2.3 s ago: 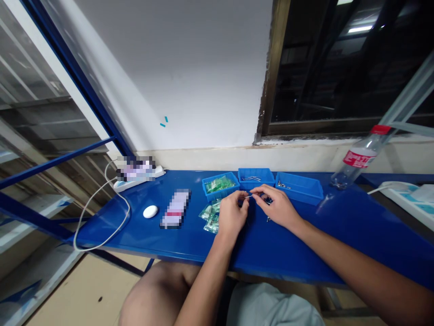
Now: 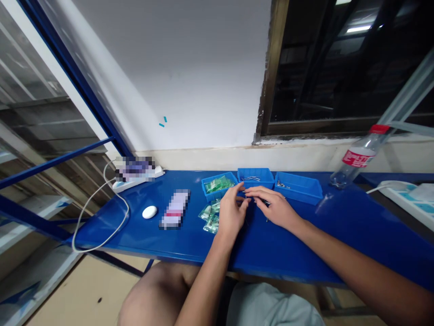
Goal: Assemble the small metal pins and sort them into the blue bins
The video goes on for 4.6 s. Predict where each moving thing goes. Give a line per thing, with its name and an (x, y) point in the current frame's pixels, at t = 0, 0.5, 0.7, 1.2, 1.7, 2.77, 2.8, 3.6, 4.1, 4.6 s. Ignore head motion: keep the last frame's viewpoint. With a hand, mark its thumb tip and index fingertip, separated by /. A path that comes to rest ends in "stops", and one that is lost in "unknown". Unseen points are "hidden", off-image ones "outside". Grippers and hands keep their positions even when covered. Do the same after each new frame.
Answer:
small metal pin: (248, 198) (251, 199) (253, 195) (251, 198) (250, 200) (257, 187) (257, 186) hidden hidden hidden
left hand: (247, 200)/(246, 183) (248, 200)/(244, 182) (250, 196)/(244, 182) (252, 197)/(251, 189) (250, 203)/(250, 187) (253, 207)/(255, 200) (252, 207)/(255, 201) (243, 202)/(250, 200) stops
right hand: (255, 199)/(245, 197) (256, 203)/(245, 191) (258, 200)/(248, 190) (255, 199)/(252, 198) (254, 199)/(254, 202) (257, 188)/(254, 194) (257, 187)/(254, 193) (256, 201)/(247, 201) stops

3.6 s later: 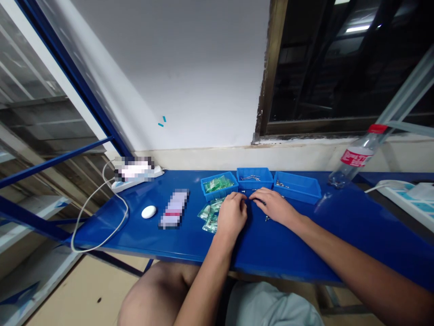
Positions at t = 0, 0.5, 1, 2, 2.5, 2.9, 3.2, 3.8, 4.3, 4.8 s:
left hand: (243, 202)/(249, 200) (243, 203)/(250, 200) (244, 202)/(250, 200) (247, 203)/(251, 202) (249, 201)/(250, 190) (245, 198)/(249, 192) (249, 199)/(251, 186) (247, 199)/(247, 185) (248, 206)/(252, 184) (252, 206)/(253, 183)
right hand: (255, 200)/(246, 201) (256, 199)/(248, 198) (258, 199)/(249, 200) (256, 198)/(248, 198) (253, 194)/(252, 191) (251, 198)/(251, 194) (253, 202)/(250, 193) (251, 200)/(246, 196) (257, 206)/(255, 207) (256, 201)/(256, 201)

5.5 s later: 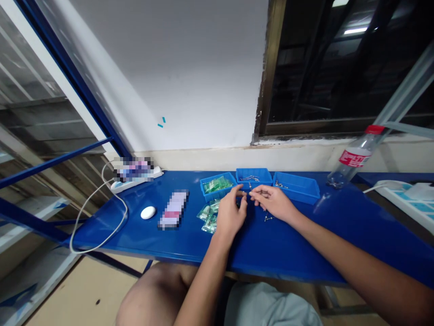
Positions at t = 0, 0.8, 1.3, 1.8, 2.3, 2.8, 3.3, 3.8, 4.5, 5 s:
left hand: (246, 199)/(246, 187) (247, 203)/(249, 199) (247, 203)/(250, 199) (247, 203)/(250, 199) (247, 203)/(250, 198) (246, 200)/(250, 194) (248, 200)/(249, 188) (246, 202)/(249, 198) (250, 198)/(253, 199) (245, 200)/(249, 196)

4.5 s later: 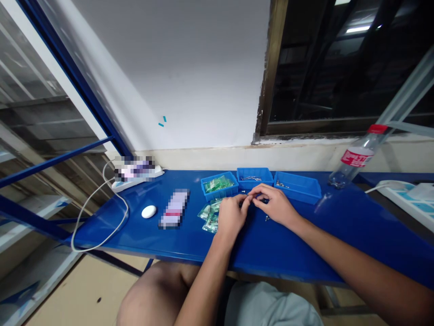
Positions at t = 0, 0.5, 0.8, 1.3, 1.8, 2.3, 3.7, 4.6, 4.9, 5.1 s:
small metal pin: (249, 197) (248, 196) (249, 197) (250, 196) (248, 196) (249, 197) (279, 182) hidden hidden hidden
left hand: (251, 197)/(253, 199) (246, 200)/(250, 195) (246, 200)/(250, 192) (249, 198)/(251, 194) (246, 201)/(250, 196) (249, 197)/(251, 196) (250, 207)/(251, 203) (239, 199)/(246, 191) stops
right hand: (254, 198)/(249, 197) (251, 198)/(250, 195) (251, 200)/(248, 195) (253, 198)/(248, 196) (252, 198)/(250, 196) (253, 199)/(248, 196) (280, 180)/(278, 180) (248, 212)/(243, 214) stops

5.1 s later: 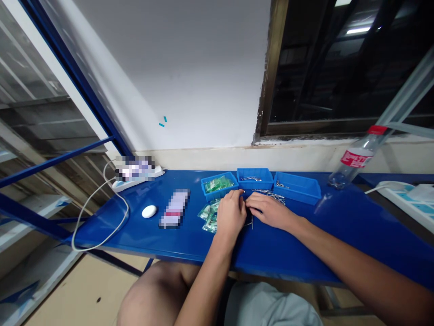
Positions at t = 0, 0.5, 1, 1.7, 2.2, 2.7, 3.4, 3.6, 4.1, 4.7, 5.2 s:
small metal pin: hidden hidden (250, 193) (247, 198) (250, 196) (250, 194) (254, 187) (258, 178) hidden hidden hidden
left hand: (241, 199)/(246, 192) (241, 198)/(246, 192) (245, 196)/(248, 190) (247, 201)/(248, 187) (248, 199)/(245, 182) (251, 196)/(244, 182) (243, 193)/(242, 182) (243, 195)/(245, 184) (234, 197)/(242, 184) (237, 196)/(243, 185) (242, 197)/(246, 187)
right hand: (249, 209)/(245, 213) (251, 206)/(245, 208) (256, 197)/(249, 194) (251, 199)/(248, 198) (253, 195)/(252, 198) (252, 198)/(251, 204) (255, 188)/(252, 193) (258, 181)/(255, 189) (244, 235)/(242, 221) (252, 200)/(247, 200) (255, 195)/(248, 193)

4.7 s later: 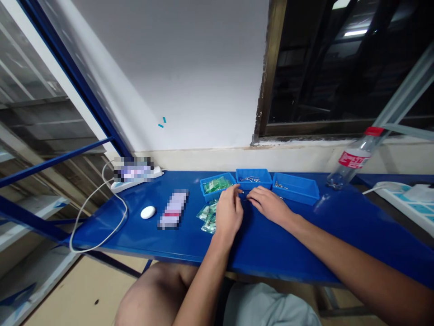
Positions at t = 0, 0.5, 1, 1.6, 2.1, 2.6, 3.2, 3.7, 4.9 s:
small metal pin: hidden (247, 191) (245, 197) (250, 194) (246, 199) (253, 200) (250, 194) (256, 180) hidden
left hand: (236, 197)/(242, 186) (240, 198)/(244, 188) (243, 197)/(250, 190) (249, 197)/(247, 189) (245, 202)/(244, 183) (251, 204)/(244, 179) (249, 196)/(241, 179) (243, 197)/(242, 184) (245, 200)/(246, 190)
right hand: (251, 200)/(246, 201) (253, 196)/(247, 194) (249, 200)/(244, 197) (252, 198)/(249, 192) (250, 200)/(247, 200) (254, 199)/(255, 201) (250, 198)/(250, 200) (253, 185)/(253, 190) (256, 199)/(246, 198)

